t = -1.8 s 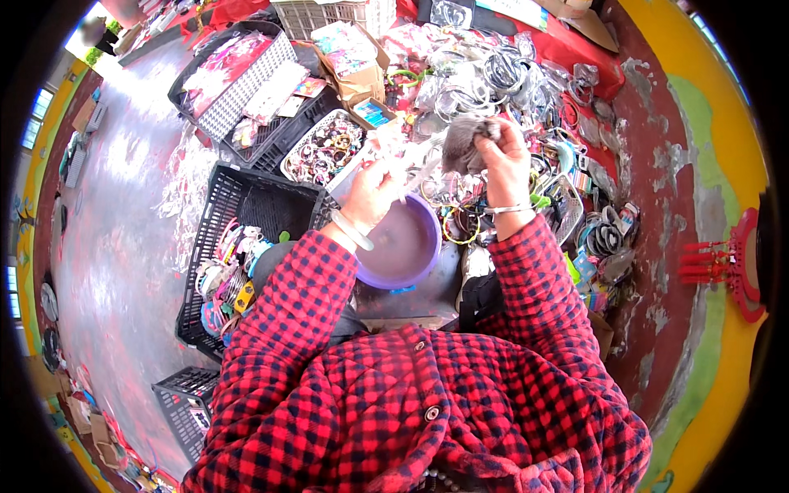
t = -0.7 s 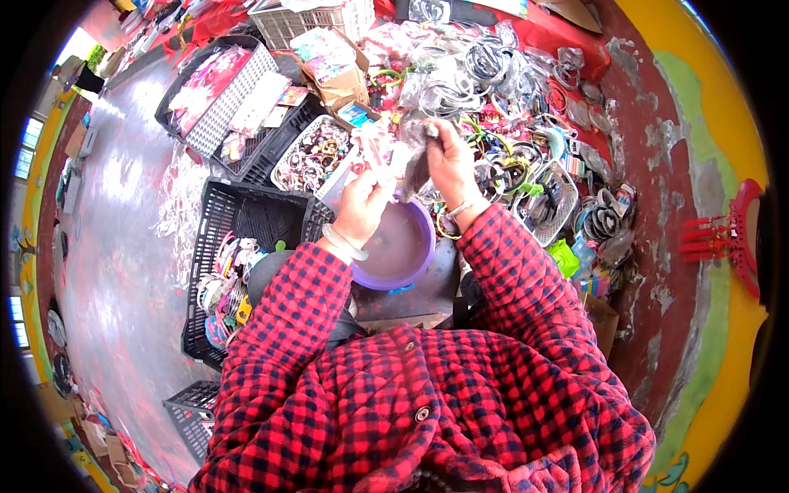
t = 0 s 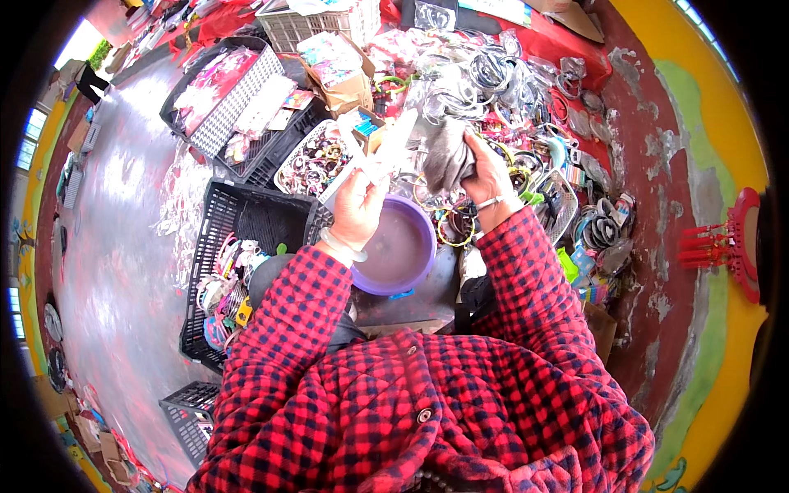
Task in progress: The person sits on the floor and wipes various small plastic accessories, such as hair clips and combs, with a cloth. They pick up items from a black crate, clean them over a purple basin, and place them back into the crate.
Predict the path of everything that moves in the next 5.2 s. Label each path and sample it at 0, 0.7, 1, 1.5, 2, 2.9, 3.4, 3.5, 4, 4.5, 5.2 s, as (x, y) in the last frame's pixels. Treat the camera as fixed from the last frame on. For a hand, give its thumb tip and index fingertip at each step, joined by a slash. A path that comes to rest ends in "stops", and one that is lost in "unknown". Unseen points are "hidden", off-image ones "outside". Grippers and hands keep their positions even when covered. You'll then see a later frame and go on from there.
grey wiping cloth: (448, 155) (419, 174) (440, 179) (401, 176) (403, 186) (398, 197) (388, 188) (389, 189) (387, 198) (389, 182) (388, 181)
white plastic headband: (392, 145) (393, 152) (394, 150) (366, 165) (368, 161) (359, 173) (359, 159) (360, 164) (349, 175) (364, 166) (359, 165)
left hand: (384, 180)/(387, 167) (402, 199)/(406, 186) (396, 183)/(406, 173) (372, 166)/(381, 162) (376, 167)/(384, 168) (333, 151)/(345, 157) (354, 156)/(367, 166) (353, 154)/(368, 165) (334, 149)/(348, 161) (370, 166)/(380, 172) (344, 153)/(359, 162)
right hand: (468, 129)/(456, 125) (429, 159)/(418, 145) (450, 144)/(444, 137) (401, 187)/(404, 169) (393, 192)/(394, 173) (400, 206)/(394, 191) (392, 204)/(392, 184) (392, 206)/(391, 185) (405, 207)/(392, 191) (393, 205)/(394, 192) (393, 212)/(394, 205)

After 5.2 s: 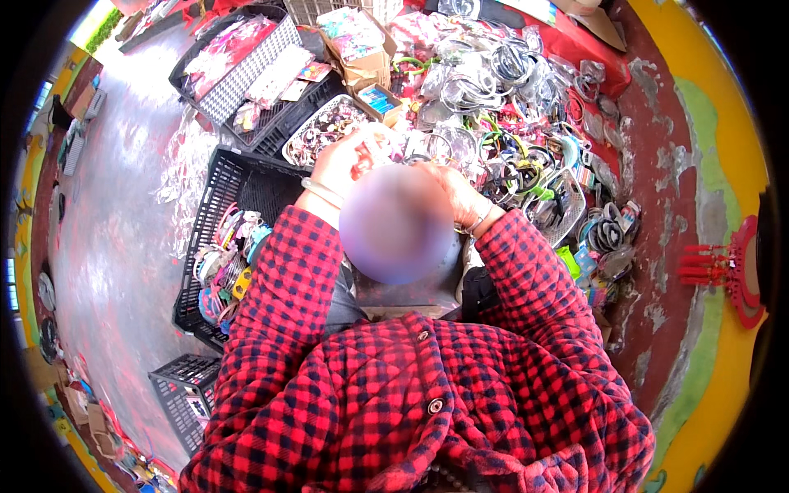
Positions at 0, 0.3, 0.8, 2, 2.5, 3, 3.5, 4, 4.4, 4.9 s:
grey wiping cloth: (408, 160) (407, 160) hidden hidden (446, 157) (432, 169) hidden hidden hidden hidden
white plastic headband: (380, 141) (384, 142) (374, 142) (380, 137) (375, 136) (402, 154) (419, 194) (397, 172) (407, 170) (373, 165)
left hand: (365, 126)/(380, 137) (391, 143)/(398, 153) (364, 119)/(383, 128) (341, 124)/(354, 131) (353, 127)/(368, 131) (406, 186)/(403, 184) (429, 208)/(417, 198) (392, 204)/(385, 191) (403, 200)/(395, 187) (373, 144)/(372, 145)
right hand: (411, 192)/(411, 185) (409, 182)/(411, 177) (408, 192)/(405, 183) (416, 187)/(416, 183) (451, 174)/(438, 152) (441, 174)/(430, 160) (441, 192)/(438, 188) (445, 199)/(444, 199) (444, 206)/(446, 208) (450, 209)/(451, 210)

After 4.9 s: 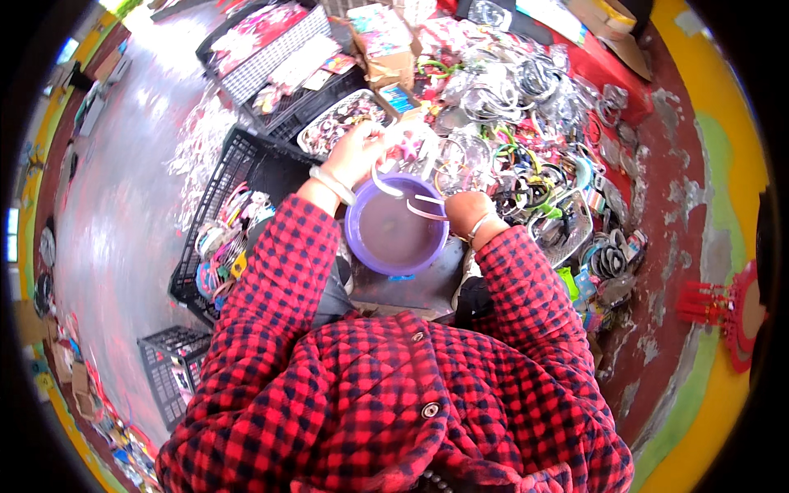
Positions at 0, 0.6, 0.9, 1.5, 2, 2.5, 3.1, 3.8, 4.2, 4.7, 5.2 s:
white plastic headband: (385, 160) (233, 180) (267, 179) (302, 188) (308, 190) (310, 186) (296, 181) (312, 185) (308, 191) stops
pale pink headband with flower: (427, 208) (427, 208) (425, 210) (421, 215) (420, 216) (421, 218) (418, 218) (418, 218) (418, 219) (416, 220) (406, 217)
left hand: (388, 139)/(387, 141) (262, 183)/(261, 187) (294, 194)/(290, 195) (327, 206)/(327, 207) (329, 213)/(329, 210) (329, 212)/(330, 207) (334, 192)/(333, 189) (332, 200)/(331, 190) (318, 197)/(321, 196) (337, 205)/(338, 209) (331, 206)/(335, 202)
right hand: (456, 215)/(458, 215) (453, 217)/(459, 217) (449, 219)/(454, 219) (443, 224)/(449, 223) (443, 225)/(447, 224) (443, 226)/(447, 225) (440, 225)/(445, 226) (440, 226)/(447, 226) (439, 226)/(444, 226) (437, 225)/(441, 226) (431, 221)/(438, 223)

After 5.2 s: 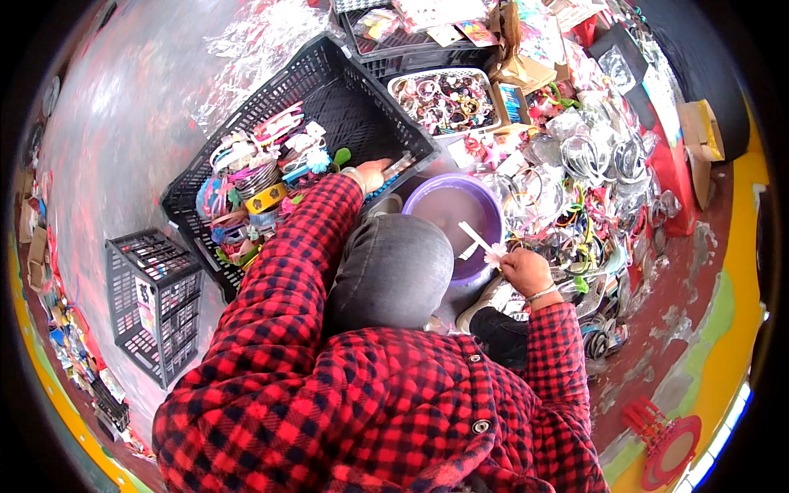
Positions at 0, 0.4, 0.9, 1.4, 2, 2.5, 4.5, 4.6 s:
grey wiping cloth: hidden hidden (554, 283) (581, 292) (594, 260) (574, 288) (576, 279) (574, 279)
pale pink headband with flower: (483, 245) (486, 238) (555, 216) (582, 262) (577, 269) (563, 259) (574, 276) (572, 273)
left hand: (400, 169)/(403, 166) (395, 166)/(392, 150) (530, 226)/(553, 195) (576, 273)/(568, 277) (573, 286)/(578, 276) (569, 272)/(573, 265) (564, 280)/(565, 279) (565, 278)/(566, 277)
right hand: (505, 266)/(508, 269) (522, 256)/(517, 257) (582, 253)/(573, 247) (611, 271)/(605, 264) (590, 266)/(601, 249) (578, 285)/(583, 274) (589, 276)/(597, 264) (585, 277)/(595, 263)

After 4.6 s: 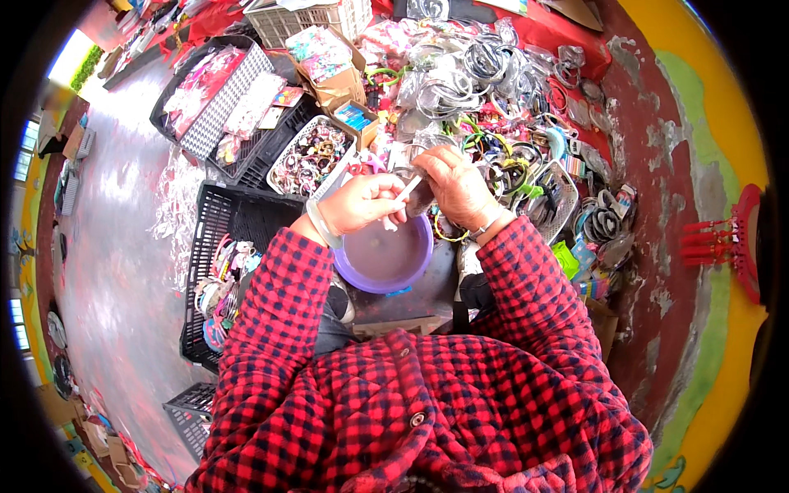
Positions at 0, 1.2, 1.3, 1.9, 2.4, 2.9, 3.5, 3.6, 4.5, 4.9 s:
grey wiping cloth: (419, 194) (414, 187) (415, 184) (474, 153) (455, 159) (407, 181) (424, 170) (423, 171) (421, 165) (425, 163)
pale pink headband with flower: (407, 192) (409, 199) (404, 198) (390, 201) (390, 180) (394, 190) (404, 170) (405, 171) (398, 145) (406, 152)
left hand: (402, 202)/(408, 200) (405, 198)/(409, 206) (405, 198)/(409, 207) (375, 184)/(378, 197) (321, 141)/(328, 152) (358, 154)/(368, 162) (408, 185)/(405, 169) (408, 185)/(409, 173) (403, 191)/(403, 176) (407, 197)/(411, 187)
right hand: (430, 181)/(417, 166) (431, 181)/(415, 160) (430, 180)/(414, 160) (514, 128)/(514, 110) (485, 131)/(472, 122) (425, 169)/(412, 147) (422, 157)/(421, 141) (427, 158)/(419, 141) (419, 171)/(411, 152) (433, 156)/(423, 147)

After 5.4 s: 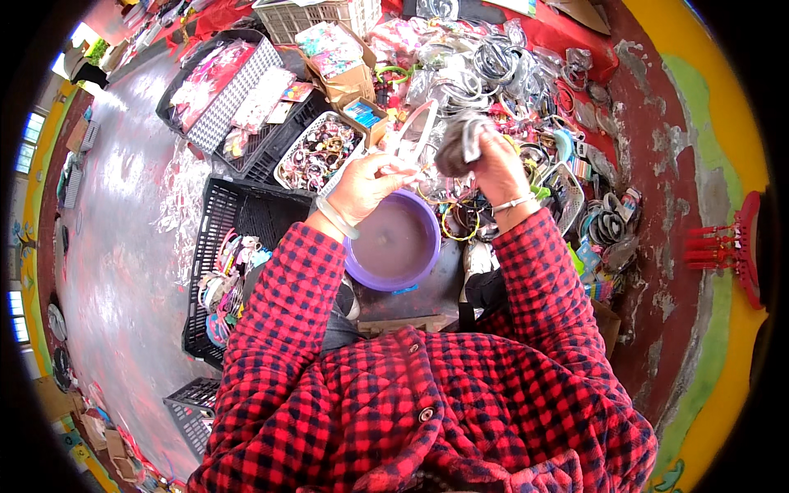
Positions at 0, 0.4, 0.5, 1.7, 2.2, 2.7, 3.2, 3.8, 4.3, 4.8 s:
grey wiping cloth: (461, 145) (427, 172) (432, 169) (450, 159) (450, 157) (442, 165) (487, 140) (408, 183) stops
pale pink headband with flower: (412, 138) (425, 145) (427, 146) (430, 165) (418, 145) (426, 165) (410, 144) (388, 147) (394, 154) (385, 150)
left hand: (406, 176)/(410, 175) (411, 191)/(413, 190) (414, 192)/(417, 191) (421, 196)/(426, 194) (411, 182)/(415, 180) (418, 194)/(421, 196) (400, 172)/(409, 172) (372, 147)/(381, 144) (383, 150)/(391, 147) (366, 138)/(373, 141)
right hand: (479, 132)/(468, 122) (431, 169)/(420, 155) (436, 165)/(426, 151) (463, 142)/(457, 132) (464, 145)/(452, 136) (447, 154)/(440, 145) (513, 121)/(501, 113) (405, 180)/(411, 167) (401, 185)/(409, 180) (404, 196)/(404, 184)

